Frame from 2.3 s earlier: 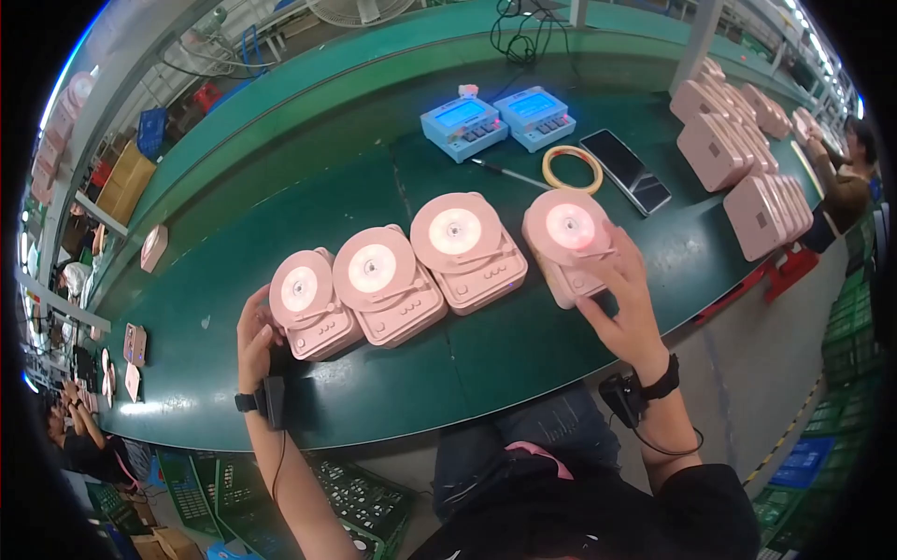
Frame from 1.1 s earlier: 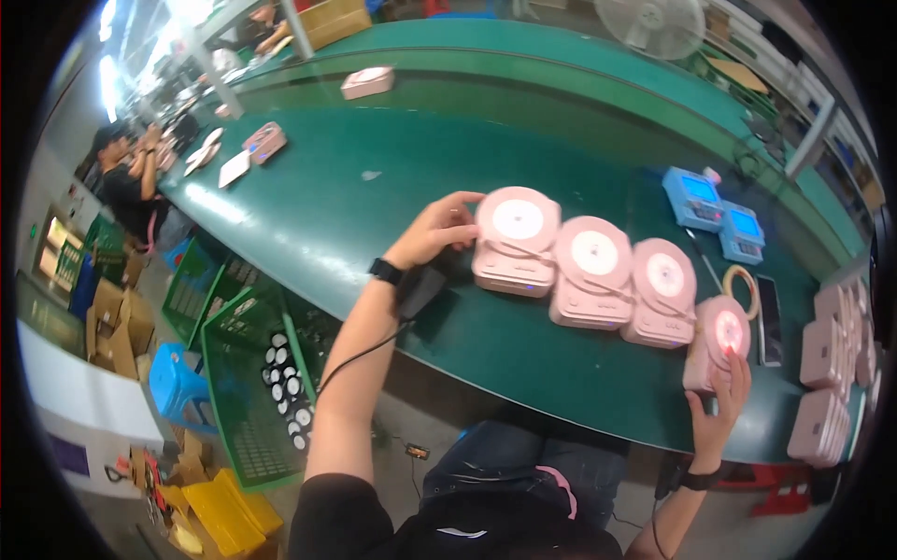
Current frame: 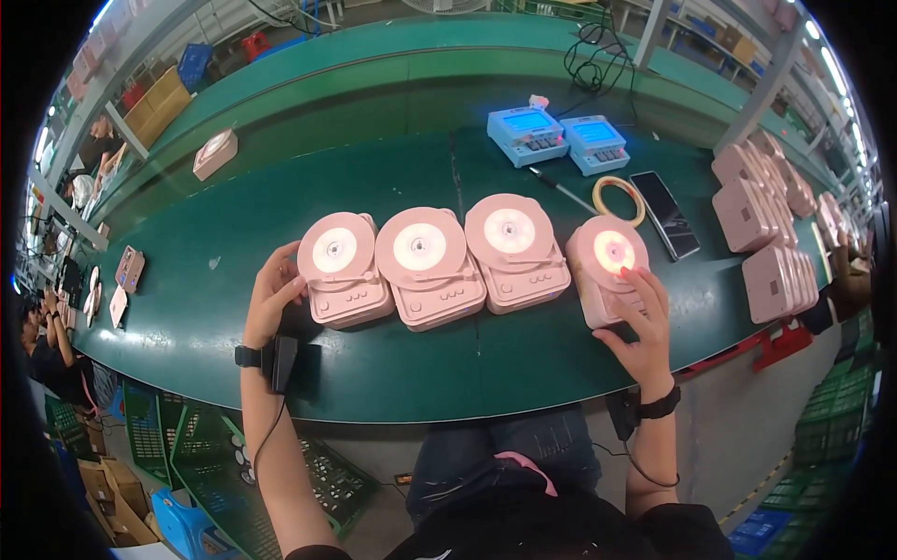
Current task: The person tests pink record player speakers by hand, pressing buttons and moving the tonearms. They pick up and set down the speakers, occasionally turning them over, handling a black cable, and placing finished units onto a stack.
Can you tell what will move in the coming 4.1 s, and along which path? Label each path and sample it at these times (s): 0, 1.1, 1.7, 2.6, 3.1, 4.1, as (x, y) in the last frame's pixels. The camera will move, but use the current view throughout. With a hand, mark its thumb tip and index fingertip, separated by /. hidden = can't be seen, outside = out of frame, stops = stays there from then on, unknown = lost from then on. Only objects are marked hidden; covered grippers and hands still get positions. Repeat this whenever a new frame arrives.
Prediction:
pink record player speaker: (611, 269) (602, 264) (612, 271) (624, 276) (614, 269) (702, 150)
left hand: (302, 277)/(305, 244) (292, 280)/(291, 244) (288, 270)/(286, 237) (293, 272)/(291, 239) stops
right hand: (597, 333)/(611, 301) (591, 332)/(605, 299) (590, 332)/(605, 297) (687, 225)/(688, 217) (603, 288)/(620, 236) (729, 150)/(709, 139)

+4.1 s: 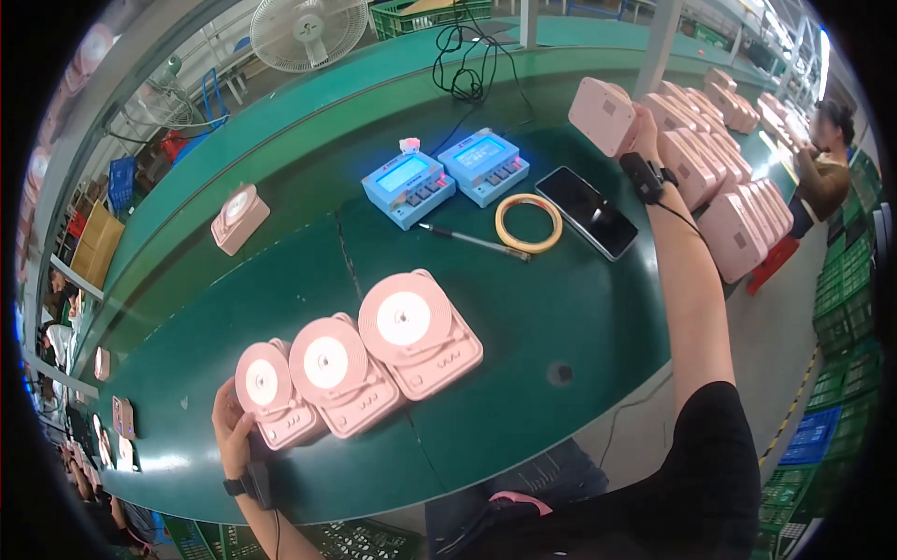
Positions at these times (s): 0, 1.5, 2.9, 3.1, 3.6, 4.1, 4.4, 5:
pink record player speaker: (419, 332) (419, 332) (419, 332) (419, 332) (419, 332) (475, 316) (542, 295) (543, 281)
pink record player speaker: (343, 374) (343, 374) (343, 374) (343, 374) (343, 374) (396, 355) (446, 347) (446, 347)
pink record player speaker: (276, 393) (276, 393) (276, 393) (276, 393) (276, 393) (327, 395) (374, 407) (374, 407)
pink record player speaker: (240, 218) (240, 218) (240, 218) (240, 218) (240, 218) (240, 218) (240, 218) (439, 109)
left hand: (249, 413)/(235, 376) (645, 510)/(648, 503) outside/(524, 553) outside/(427, 548) (166, 410)/(168, 380) (295, 385)/(257, 344) (317, 181)/(297, 153) (407, 128)/(388, 126)
right hand: (635, 103)/(610, 100) (400, 403)/(364, 364) unknown

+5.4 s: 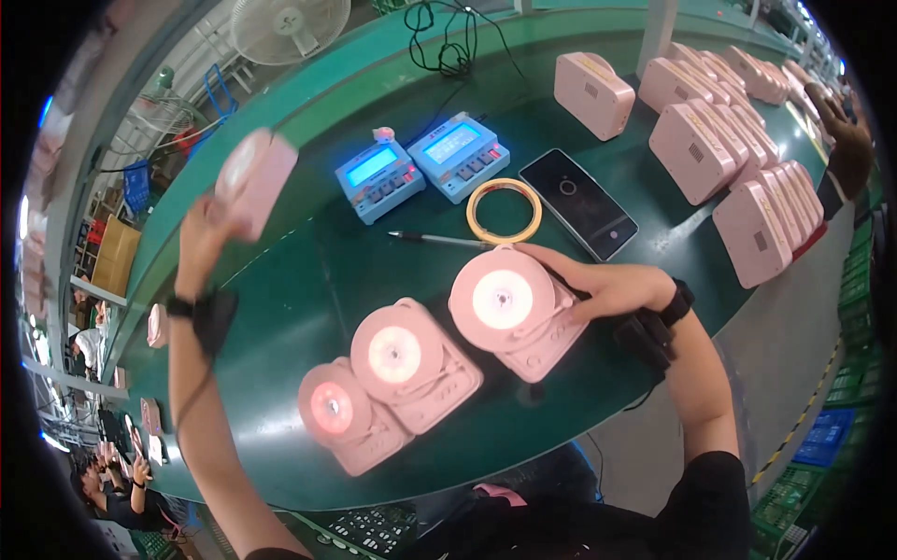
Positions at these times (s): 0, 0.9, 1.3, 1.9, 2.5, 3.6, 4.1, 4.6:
pink record player speaker: (516, 311) (508, 332) (503, 336) (493, 338) (494, 337) (493, 332) (502, 328) (495, 331)
pink record player speaker: (255, 182) (257, 369) (263, 362) (265, 357) (271, 349) stops
left hand: (240, 221)/(222, 203) (265, 371)/(257, 352) (264, 359)/(265, 349) (266, 360)/(265, 351) (265, 359)/(264, 350) (272, 371)/(266, 367) stops
right hand: (563, 331)/(518, 243) (560, 316)/(544, 242) (566, 327)/(553, 260) (553, 360)/(546, 334) (558, 361)/(544, 335) (553, 362)/(545, 339) (562, 356)/(552, 336) (551, 362)/(545, 342)

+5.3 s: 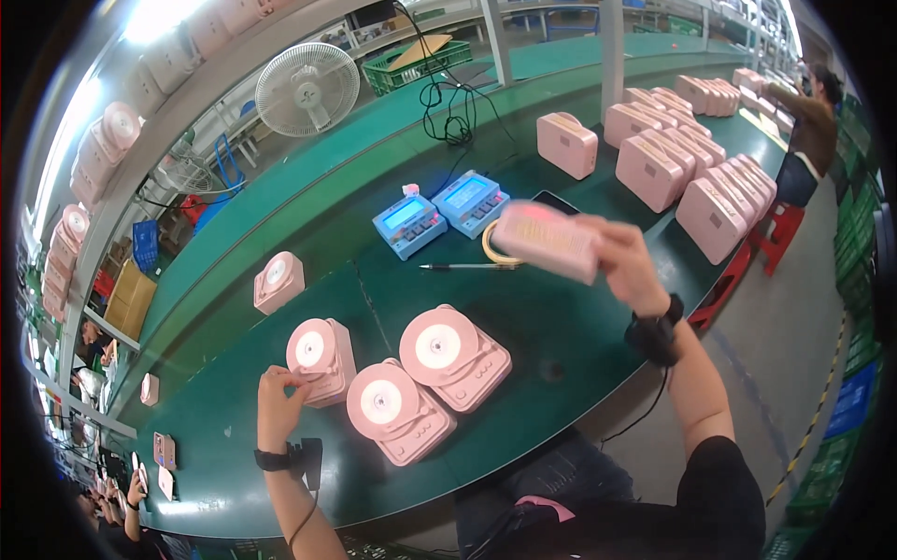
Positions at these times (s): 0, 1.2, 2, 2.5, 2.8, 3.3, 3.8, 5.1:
pink record player speaker: (566, 144) (574, 133) (556, 97) (573, 91) (573, 91) (573, 91) (573, 91) hidden
pink record player speaker: (547, 241) (558, 157) (539, 108) (556, 98) (556, 98) (556, 98) (556, 98) hidden
pink record player speaker: (279, 281) (279, 281) (279, 281) (279, 281) (381, 241) (265, 351) (288, 372) (302, 361)
left hand: (307, 390)/(303, 388) (314, 399)/(310, 397) (200, 236)/(207, 247) (291, 187)/(277, 193) (368, 245)/(354, 215) (274, 361)/(247, 349) (263, 401)/(266, 393) (269, 398)/(273, 388)
right hand: (590, 247)/(576, 234) (571, 167)/(577, 135) (561, 118)/(562, 84) (614, 288)/(594, 223) (579, 345)/(564, 290) (501, 382)/(482, 328) (493, 363)/(478, 313) (499, 362)/(474, 318)

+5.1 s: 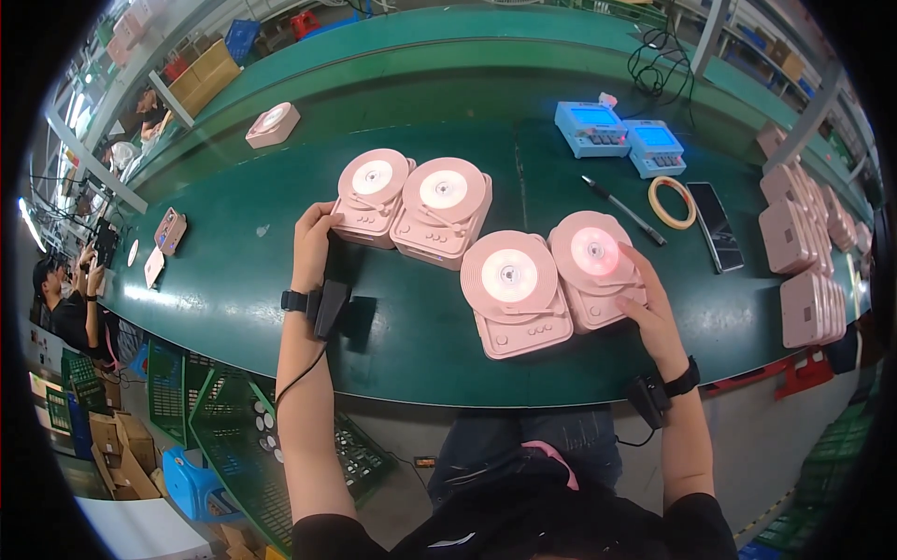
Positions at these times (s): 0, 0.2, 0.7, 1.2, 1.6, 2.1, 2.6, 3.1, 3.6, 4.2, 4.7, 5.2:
pink record player speaker: (597, 269) (597, 266) (603, 267) (597, 269) (593, 267) (604, 266) (618, 262) (675, 252) (751, 191) (739, 169) stops
pink record player speaker: (516, 293) (516, 293) (516, 293) (516, 293) (516, 293) (516, 293) (516, 293) (516, 293) (516, 293) (516, 293) (547, 316) (574, 301)
pink record player speaker: (371, 196) (372, 196) (379, 196) (371, 196) (368, 197) (376, 196) (375, 194) (391, 203) (410, 211) stops
left hand: (334, 214)/(344, 206) (335, 215)/(343, 209) (338, 207)/(346, 206) (330, 206)/(342, 209) (340, 209)/(343, 203) (347, 206)/(347, 197) (344, 211)/(344, 201) (351, 222)/(355, 214) (351, 235)/(359, 227) (324, 223)/(342, 222) (360, 223)/(367, 216) unknown
right hand: (621, 303)/(620, 248) (621, 301)/(620, 247) (625, 299)/(628, 248) (599, 346)/(601, 320) (585, 333)/(600, 318) (600, 323)/(621, 316) (627, 311)/(649, 310) (710, 287)/(709, 294) (778, 207)/(775, 203) (765, 181)/(761, 177) (536, 401)/(565, 303) (606, 340)/(612, 285)

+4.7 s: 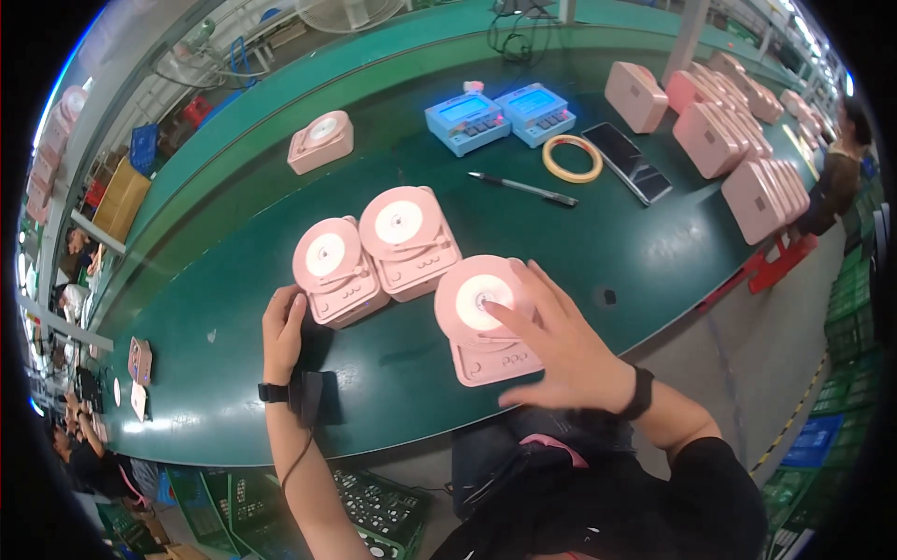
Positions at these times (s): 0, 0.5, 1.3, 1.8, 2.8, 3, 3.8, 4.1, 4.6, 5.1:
pink record player speaker: (488, 319) (511, 292) (488, 297) (497, 293) (607, 283) (596, 292) (592, 278) (598, 268) (612, 266) (614, 265)
pink record player speaker: (321, 141) (321, 141) (321, 141) (321, 141) (321, 141) (321, 141) (362, 139) (309, 253) (331, 261) (329, 264)
right hand: (511, 397)/(495, 303) (555, 317)/(540, 265) (536, 323)/(522, 277) (529, 339)/(524, 303) (619, 337)/(626, 329) (619, 339)/(625, 333) (614, 330)/(622, 324) (613, 327)/(623, 316) (620, 325)/(632, 314) (617, 317)/(633, 280)

